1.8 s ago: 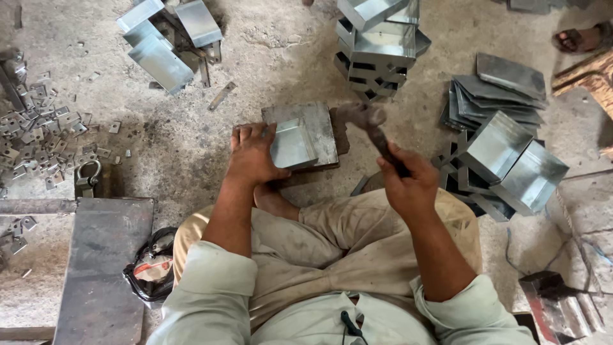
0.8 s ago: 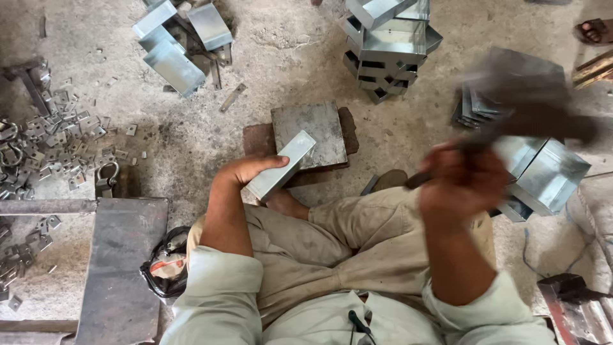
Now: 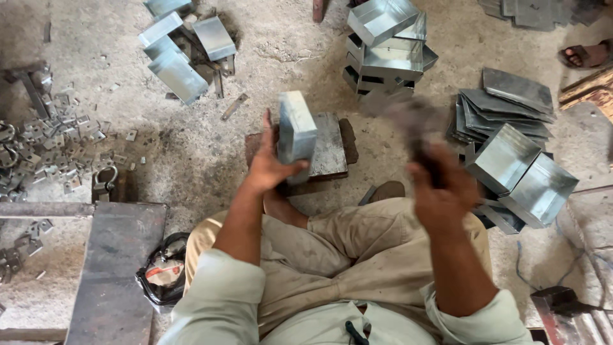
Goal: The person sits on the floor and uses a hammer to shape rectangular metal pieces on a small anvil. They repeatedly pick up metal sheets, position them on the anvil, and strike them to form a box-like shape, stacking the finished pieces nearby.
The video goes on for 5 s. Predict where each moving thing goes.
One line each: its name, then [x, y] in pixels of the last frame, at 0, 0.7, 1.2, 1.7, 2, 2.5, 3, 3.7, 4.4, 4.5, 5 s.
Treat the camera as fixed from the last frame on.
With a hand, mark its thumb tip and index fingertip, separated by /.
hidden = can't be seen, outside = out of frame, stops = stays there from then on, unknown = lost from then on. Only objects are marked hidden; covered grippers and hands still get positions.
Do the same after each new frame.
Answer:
ball-peen hammer: [421, 144] [383, 144] [372, 153] [374, 167] [377, 167] [375, 167] [413, 139] [346, 148] [342, 174] stops
sheet metal box: [297, 134] [308, 130] [310, 133] [296, 142] [304, 150] [282, 157] [281, 156] [278, 153] [271, 128] [219, 62] [190, 36]
left hand: [306, 169]/[262, 116] [317, 166]/[279, 117] [314, 167]/[277, 113] [310, 145]/[273, 126] [294, 169]/[300, 128] [259, 149]/[256, 138] [284, 146]/[288, 136] [280, 149]/[285, 136] [239, 110]/[225, 112] [178, 75]/[167, 80] [273, 155]/[266, 149]
right hand: [411, 165]/[431, 150] [382, 172]/[388, 160] [373, 174]/[379, 158] [370, 182]/[373, 170] [373, 180]/[377, 169] [371, 181]/[376, 169] [404, 162]/[421, 149] [350, 165]/[355, 151] [344, 185]/[350, 167] [344, 186]/[350, 167] [458, 153]/[478, 140]

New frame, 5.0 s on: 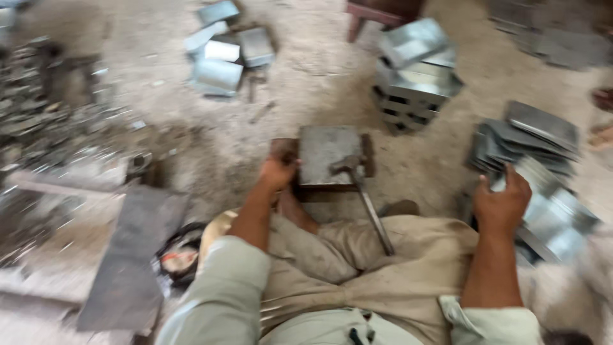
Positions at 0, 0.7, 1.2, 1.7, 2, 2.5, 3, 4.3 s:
ball-peen hammer: [360, 188] [360, 188] [364, 179] [431, 138] [421, 141] [418, 143] [374, 157] [394, 140]
sheet metal box: [532, 180] [519, 172] [306, 143] [323, 152] [325, 153] [324, 153] [325, 155] [346, 144]
left hand: [298, 161]/[291, 155] [315, 144]/[311, 136] [291, 151]/[280, 136] [319, 145]/[326, 139] [320, 148]/[326, 143] [318, 148]/[325, 143] [317, 153]/[325, 141] [320, 146]/[321, 134]
right hand: [479, 178]/[501, 168] [494, 185]/[493, 178] [369, 187]/[386, 163] [423, 168]/[453, 145] [414, 163]/[432, 141] [415, 165]/[431, 145] [385, 176]/[390, 160] [389, 159]/[405, 137]

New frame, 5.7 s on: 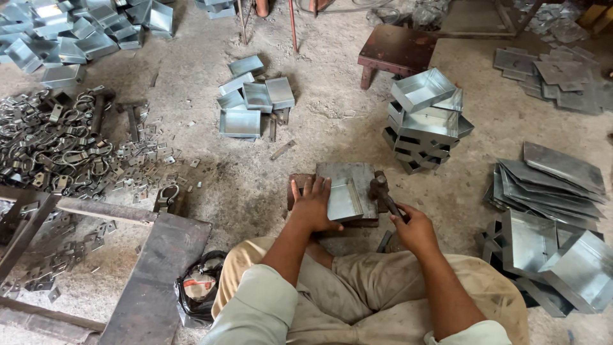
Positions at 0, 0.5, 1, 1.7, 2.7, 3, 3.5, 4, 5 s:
ball-peen hammer: [387, 198] [387, 200] [388, 199] [388, 201] [371, 187] [387, 203] [470, 176] [408, 197] [422, 190]
sheet metal box: [339, 200] [334, 199] [320, 219] [315, 205] [315, 208] [324, 206] [340, 176] [340, 187] [338, 183]
left hand: [342, 231]/[327, 179] [342, 215]/[318, 170] [328, 211]/[322, 208] [321, 196]/[316, 201] [319, 197]/[316, 208] [329, 203]/[303, 167] [349, 209]/[316, 158] [344, 216]/[321, 161] [327, 180]/[338, 169]
right hand: [391, 217]/[396, 203] [392, 216]/[396, 203] [393, 217]/[398, 205] [393, 217]/[398, 204] [375, 204]/[380, 191] [390, 217]/[396, 206] [442, 206]/[459, 193] [407, 216]/[414, 201] [418, 212]/[428, 195]

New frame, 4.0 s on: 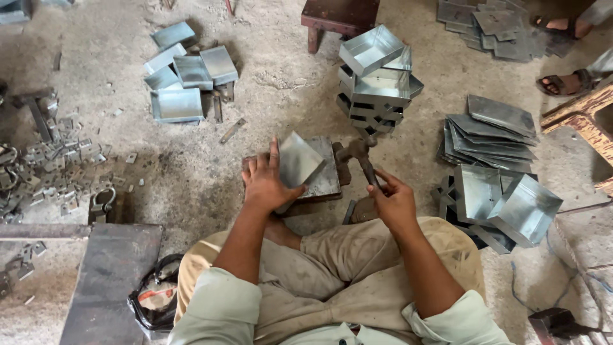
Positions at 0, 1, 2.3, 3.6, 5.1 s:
ball-peen hammer: [366, 166] [379, 158] [345, 158] [378, 165] [345, 186]
sheet metal box: [297, 165] [294, 160] [292, 166] [289, 193] [291, 169]
left hand: [304, 194]/[272, 138] [281, 158]/[292, 145] [284, 163]/[291, 155] [285, 202]/[268, 158] [286, 200]/[272, 153]
right hand: [367, 186]/[372, 169] [378, 181]/[386, 162] [352, 177]/[355, 161] [379, 187]/[391, 166] [349, 205]/[352, 189]

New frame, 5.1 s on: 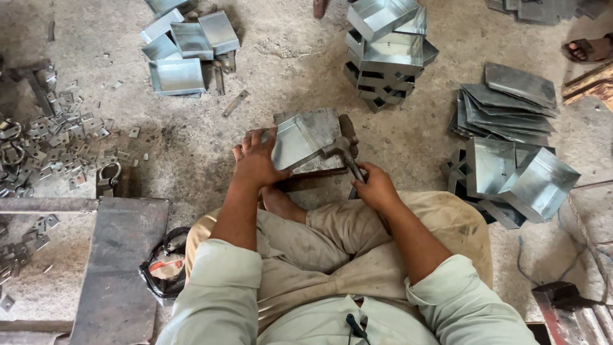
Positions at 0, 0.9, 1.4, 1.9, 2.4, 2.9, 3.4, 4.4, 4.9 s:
ball-peen hammer: [350, 161] [344, 166] [342, 163] [342, 163] [351, 160] [539, 114] [576, 148] [349, 121] [389, 137]
sheet metal box: [294, 144] [167, 46] stops
sheet metal box: [541, 184] [541, 184] [558, 164] [400, 131] [283, 131] [303, 146] [321, 144] [320, 142] [305, 157]
left hand: [289, 176]/[274, 128] [275, 162]/[261, 144] [274, 146]/[265, 134] [308, 153]/[309, 152] [258, 133]/[255, 113] [293, 141]/[299, 134] [302, 144]/[297, 136] [304, 141]/[297, 134] [300, 145]/[294, 133]
right hand: [353, 181]/[358, 164] [352, 180]/[360, 155] [505, 164]/[541, 163] [398, 157]/[398, 158] [353, 177]/[365, 157] [474, 138]/[517, 112] [533, 144]/[557, 128] [352, 147]/[361, 116] [382, 154]/[388, 139]

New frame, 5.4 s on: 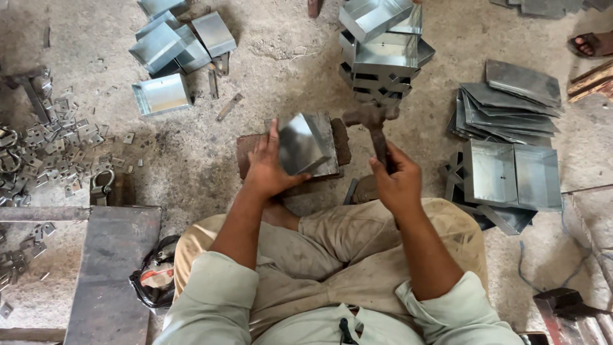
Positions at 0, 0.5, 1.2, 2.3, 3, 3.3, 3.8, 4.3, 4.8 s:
ball-peen hammer: [378, 140] [527, 194] [351, 154] [363, 140] [345, 146] [350, 150] [370, 152] [383, 146] [384, 147]
sheet metal box: [302, 145] [298, 134] [300, 129] [297, 149] [295, 147] [293, 149] [282, 157] [311, 155] [329, 159]
left hand: [309, 182]/[272, 120] [315, 168]/[272, 118] [316, 165]/[272, 114] [304, 178]/[276, 131] [298, 179]/[275, 129] [298, 180]/[276, 130] [312, 159]/[294, 146] [297, 154]/[279, 140] [319, 136]/[323, 129]
right hand: [373, 160]/[381, 140] [560, 197]/[530, 195] [362, 172]/[368, 148] [358, 160]/[365, 132] [347, 166]/[350, 143] [352, 167]/[356, 145] [365, 159]/[367, 151] [376, 153]/[379, 146] [377, 154]/[379, 148]

